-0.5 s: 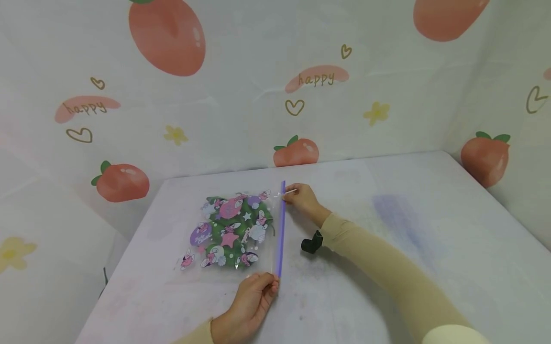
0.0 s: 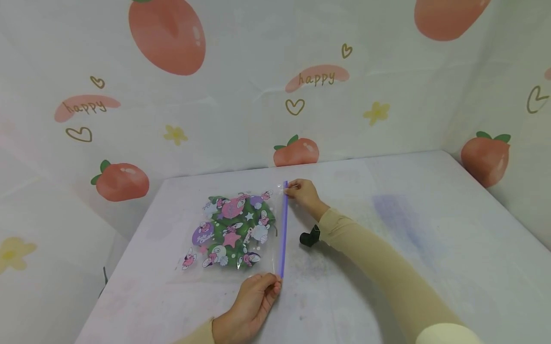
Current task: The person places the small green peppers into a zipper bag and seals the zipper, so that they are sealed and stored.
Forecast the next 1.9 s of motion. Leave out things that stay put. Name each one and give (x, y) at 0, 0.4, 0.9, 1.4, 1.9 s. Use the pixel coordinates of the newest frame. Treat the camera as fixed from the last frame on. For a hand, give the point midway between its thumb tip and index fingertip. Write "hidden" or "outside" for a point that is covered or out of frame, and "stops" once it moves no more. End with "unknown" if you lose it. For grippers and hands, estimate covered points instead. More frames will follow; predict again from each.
printed zipper bag of green peppers: (234, 232) (236, 232) (243, 232) (268, 229) (289, 224)
left hand: (276, 279) (280, 278) (278, 261) (225, 211) (217, 206)
right hand: (284, 191) (283, 190) (290, 196) (312, 188) (330, 186)

